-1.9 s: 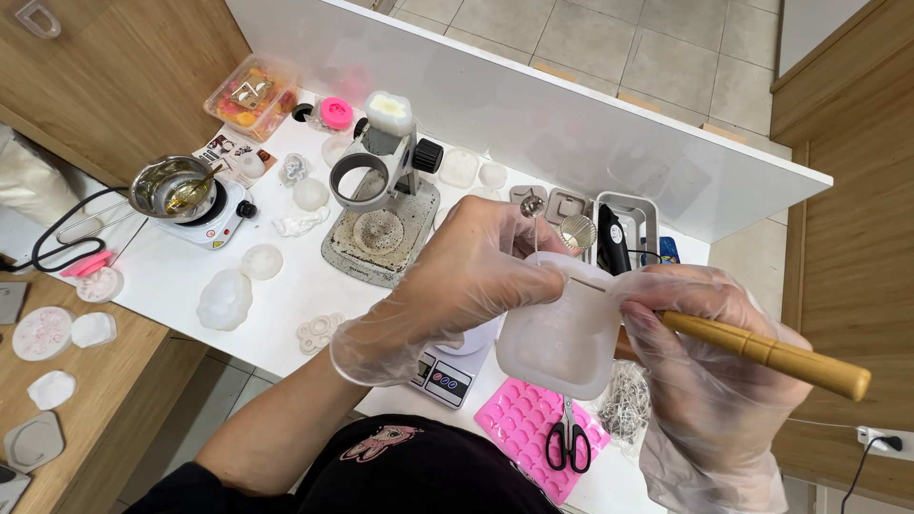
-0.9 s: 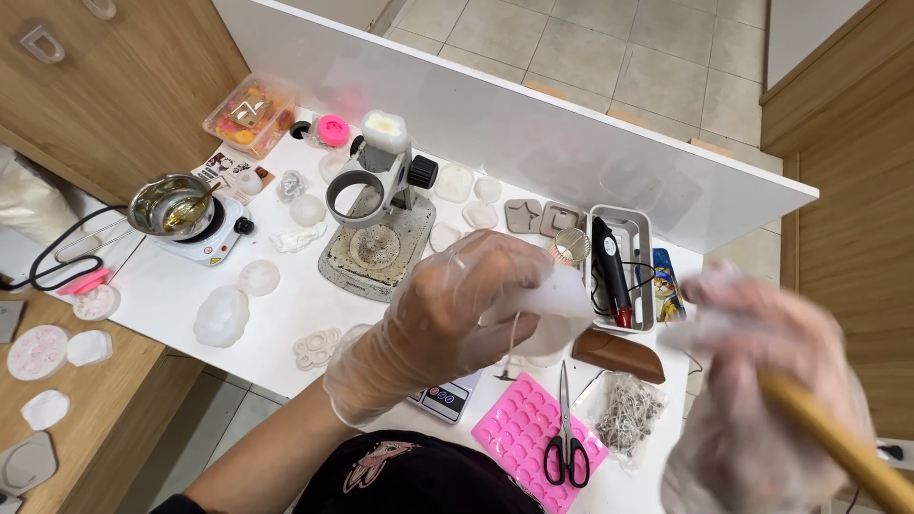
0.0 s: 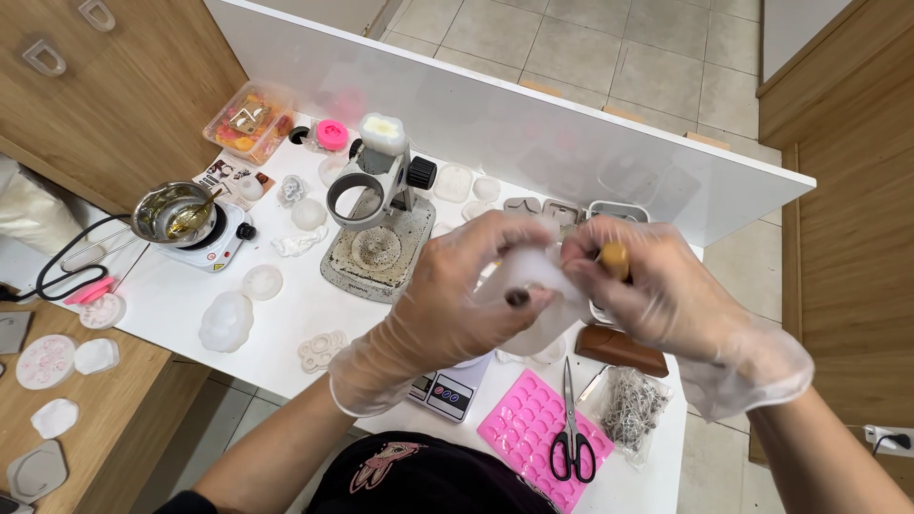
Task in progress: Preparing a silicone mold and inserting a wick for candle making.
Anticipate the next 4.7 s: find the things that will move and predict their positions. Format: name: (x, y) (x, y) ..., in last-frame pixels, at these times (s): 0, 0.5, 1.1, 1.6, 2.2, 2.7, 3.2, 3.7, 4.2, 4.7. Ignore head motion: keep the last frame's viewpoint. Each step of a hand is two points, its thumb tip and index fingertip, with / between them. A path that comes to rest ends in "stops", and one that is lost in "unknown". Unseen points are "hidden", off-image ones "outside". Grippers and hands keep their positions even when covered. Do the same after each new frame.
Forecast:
translucent silicone bear mold: (530, 297) (513, 294) (519, 296) (517, 301) (455, 281) (494, 291) (517, 332) (477, 354) (334, 338) (150, 266)
candle wick with metal tab: (543, 280) (523, 276) (530, 270) (529, 272) (472, 257) (499, 267) (516, 313) (477, 309) (324, 304) (142, 241)
wooden-handled awl: (611, 263) (607, 211) (614, 206) (609, 205) (552, 189) (557, 394) (531, 384) stops
left hand: (552, 305)/(548, 236) (481, 321)/(531, 235) (505, 314)/(541, 240) (491, 326)/(533, 246) (432, 302)/(480, 243) (461, 245)/(505, 230) (489, 304)/(521, 270) (456, 321)/(486, 306) (309, 302)/(337, 298) (125, 214)/(158, 217)
right hand: (570, 282)/(572, 281) (564, 237)/(565, 248) (581, 227)/(550, 221) (567, 228)/(560, 227) (519, 200)/(512, 208) (548, 402)/(549, 396) (589, 359)/(596, 348) (479, 385)/(478, 364) (349, 365)/(344, 351) (163, 290)/(156, 278)

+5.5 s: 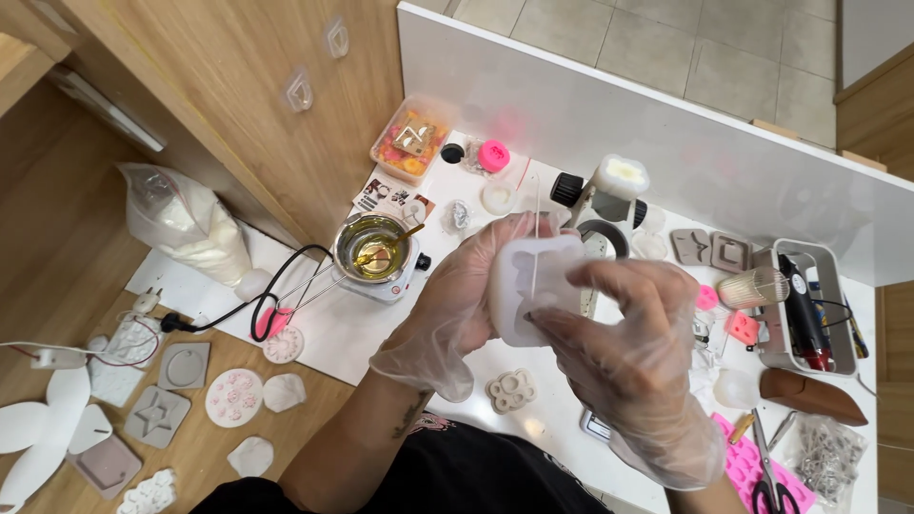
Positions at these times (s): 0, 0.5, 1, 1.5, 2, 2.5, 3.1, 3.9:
translucent silicone bear mold: (537, 290) (585, 269) (582, 278) (589, 279) (579, 281) (590, 266) (596, 235) (568, 266)
candle wick with metal tab: (534, 263) (582, 239) (584, 245) (593, 251) (585, 253) (591, 238) (596, 205) (558, 258)
left hand: (518, 222)/(545, 230) (565, 207)/(596, 215) (568, 224)/(591, 227) (577, 223)/(604, 231) (570, 227)/(594, 230) (570, 197)/(604, 212) (597, 184)/(616, 189) (516, 226)/(554, 220)
right hand: (537, 325)/(538, 313) (616, 289)/(627, 272) (587, 280)/(586, 278) (592, 301)/(586, 305) (585, 308)/(579, 303) (614, 343)/(625, 313) (640, 365)/(636, 380) (545, 328)/(633, 266)

